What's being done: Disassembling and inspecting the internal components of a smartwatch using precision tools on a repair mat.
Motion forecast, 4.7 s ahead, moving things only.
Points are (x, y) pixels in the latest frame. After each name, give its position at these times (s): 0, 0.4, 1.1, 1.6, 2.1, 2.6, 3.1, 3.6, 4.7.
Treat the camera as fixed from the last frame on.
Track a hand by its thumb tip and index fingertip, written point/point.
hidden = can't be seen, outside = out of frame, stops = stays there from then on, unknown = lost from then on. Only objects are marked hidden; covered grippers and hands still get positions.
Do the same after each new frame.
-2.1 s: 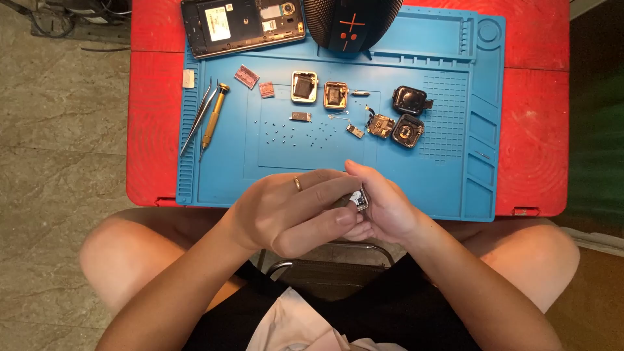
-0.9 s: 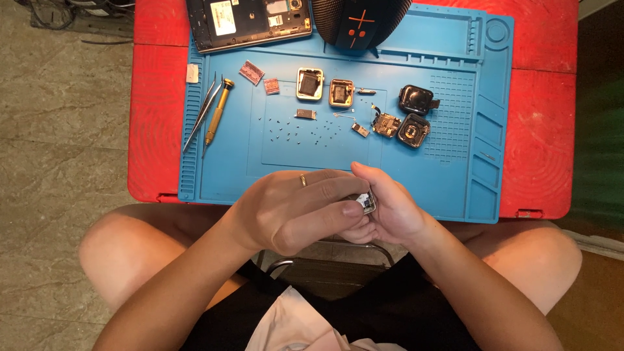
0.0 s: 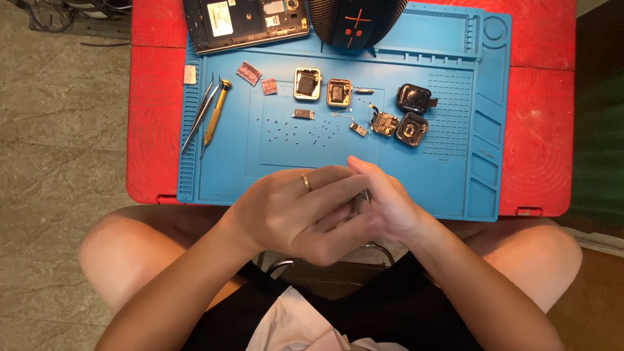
gold smartwatch body with silver inner plate: (359, 202) (354, 186) (349, 190) (350, 185) (356, 196) (358, 192) (353, 183) (341, 181) (353, 189)
left hand: (378, 212)/(368, 201) (366, 182)/(372, 184) (349, 165)/(362, 173) (359, 171)/(368, 171) (350, 182)/(364, 181) (362, 192)/(375, 203) (358, 175)/(366, 198) (347, 168)/(374, 186) (346, 169)/(344, 128)
right hand: (352, 162)/(331, 194) (331, 181)/(339, 196) (346, 151)/(344, 196) (339, 149)/(350, 194) (356, 156)/(348, 203) (353, 161)/(350, 199) (343, 155)/(337, 189) (341, 160)/(323, 187) (345, 144)/(349, 202)

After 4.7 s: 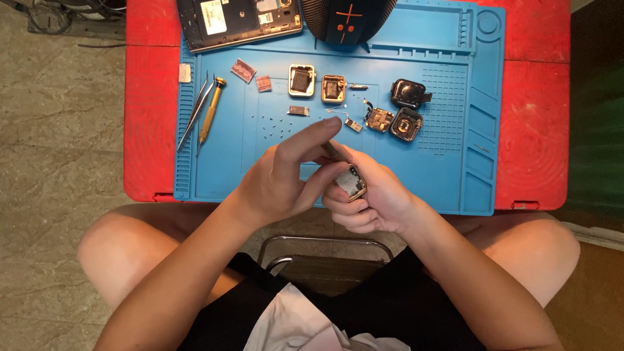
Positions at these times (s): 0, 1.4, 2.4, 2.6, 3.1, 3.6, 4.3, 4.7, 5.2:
gold smartwatch body with silver inner plate: (349, 182) (352, 193) (350, 206) (353, 208) (355, 207) (350, 193) (351, 176) (354, 179) (349, 175)
left hand: (341, 163)/(338, 121) (336, 181)/(334, 150) (334, 191)/(323, 170) (325, 191)/(360, 179) (339, 212)/(337, 201) (354, 203)/(362, 177) (348, 158)/(362, 172) (345, 152)/(365, 163) (356, 161)/(370, 169)
right hand: (340, 138)/(345, 195) (340, 156)/(347, 210) (340, 162)/(342, 225) (341, 166)/(365, 228) (345, 164)/(364, 216) (349, 152)/(319, 175) (346, 140)/(356, 186) (348, 140)/(355, 183) (348, 145)/(329, 182)

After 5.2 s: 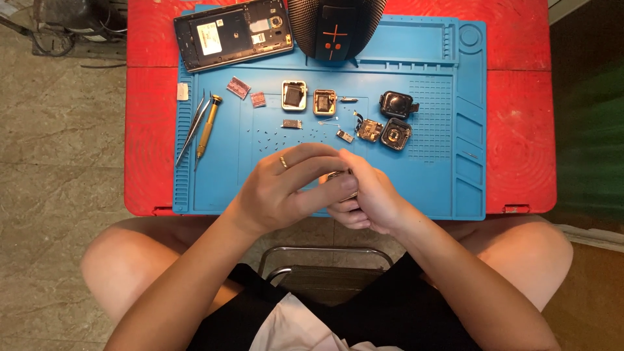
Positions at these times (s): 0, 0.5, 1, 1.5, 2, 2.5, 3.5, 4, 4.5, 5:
gold smartwatch body with silver inner plate: (342, 184) (345, 184) (365, 160) (370, 142) (355, 152) (356, 151) (347, 172) (352, 173) (345, 176) (344, 178)
gold screwdriver with reddish collar: hidden hidden (274, 118) (309, 134) (256, 102) (213, 152) (203, 162) stops
curved metal tweezers: (193, 130) (193, 130) (193, 130) (193, 130) (193, 130) (193, 130) (199, 112) (216, 95) (314, 158) (311, 160)
left hand: (347, 171)/(358, 177) (330, 168)/(343, 174) (290, 126)/(280, 87) (318, 144)/(316, 138) (275, 114)/(274, 93) (220, 170)/(210, 155) (196, 121)/(188, 132) (212, 109)/(217, 99) (335, 191)/(318, 168) (333, 199)/(320, 172)
right hand: (340, 155)/(323, 191) (345, 150)/(346, 196) (367, 128)/(346, 167) (377, 141)/(349, 132) (352, 159)/(336, 139) (352, 160)/(334, 138) (341, 194)/(322, 159) (344, 175)/(318, 151) (340, 175)/(328, 130) (329, 186)/(360, 109)

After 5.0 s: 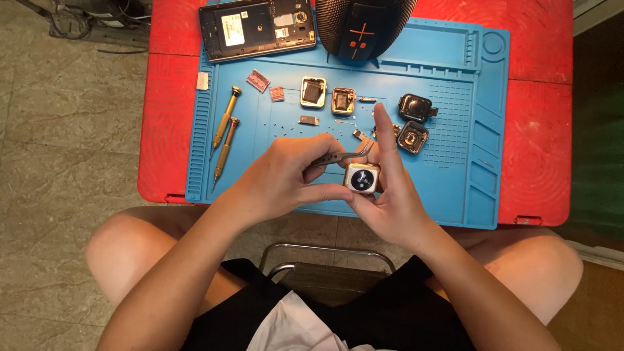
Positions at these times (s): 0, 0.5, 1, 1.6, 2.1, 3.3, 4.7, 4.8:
gold smartwatch body with silver inner plate: (362, 178) (363, 179) (362, 179) (366, 168) (363, 174) (377, 157) (376, 159) (372, 161)
curved metal tweezers: (338, 157) (339, 160) (337, 159) (336, 153) (340, 164) (317, 193) (357, 150) (352, 150)
left hand: (350, 198)/(338, 170) (351, 199)/(340, 173) (352, 199)/(338, 172) (326, 148)/(329, 153) (325, 153)/(330, 159) (309, 197)/(311, 199) (348, 144)/(346, 150) (346, 144)/(341, 149)
right hand: (345, 185)/(383, 110) (345, 188)/(383, 113) (342, 191)/(363, 119) (378, 144)/(329, 160) (367, 149)/(340, 177) (379, 139)/(349, 155) (390, 137)/(355, 158) (385, 135)/(354, 163)

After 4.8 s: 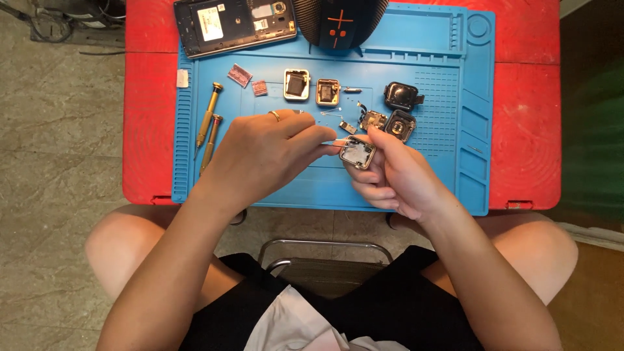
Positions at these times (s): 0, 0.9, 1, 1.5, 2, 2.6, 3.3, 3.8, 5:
gold smartwatch body with silver inner plate: (358, 153) (357, 157) (357, 159) (357, 156) (398, 82) (378, 72) stops
curved metal tweezers: (331, 143) (338, 144) (338, 146) (319, 127) (286, 98) (196, 87) (183, 117) hidden hidden
left hand: (328, 137)/(323, 143) (309, 127)/(306, 153) (313, 129)/(303, 158) (312, 128)/(313, 130) (291, 112)/(285, 102) (185, 105)/(190, 95) (178, 64)/(159, 48) (231, 61)/(223, 18) (189, 44)/(207, 50)
right hand: (369, 126)/(339, 156) (361, 131)/(332, 159) (361, 133)/(333, 157) (361, 132)/(330, 153) (390, 86)/(379, 68) (373, 69)/(374, 59) (382, 116)/(389, 94) (400, 157)/(417, 94) (461, 83)/(451, 77)

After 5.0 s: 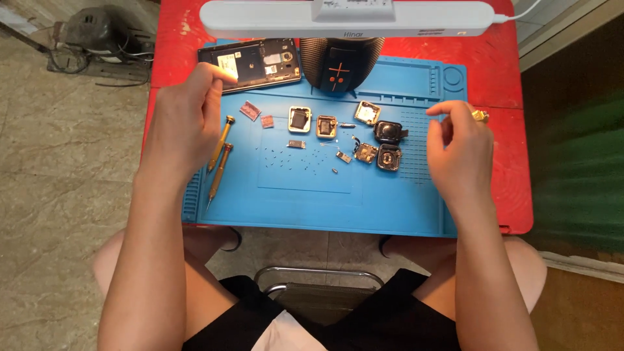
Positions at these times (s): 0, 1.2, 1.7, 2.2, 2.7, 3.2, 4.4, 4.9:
black smartwatch screen: (388, 132) (391, 132) (345, 180) (324, 195) (323, 197) (407, 121) stops
left hand: (215, 84)/(229, 90) (266, 122)/(268, 124) (219, 107)/(222, 108) (219, 130)/(217, 132) (216, 122)/(216, 126) (225, 122)/(228, 120) (231, 125)/(236, 118) (230, 125)/(236, 118)
right hand: (438, 123)/(430, 117) (388, 139)/(389, 124) (346, 185)/(339, 165) (326, 198)/(318, 187) (324, 209)/(320, 186) (401, 131)/(409, 113) (372, 170)/(381, 141) (372, 159)/(371, 148)

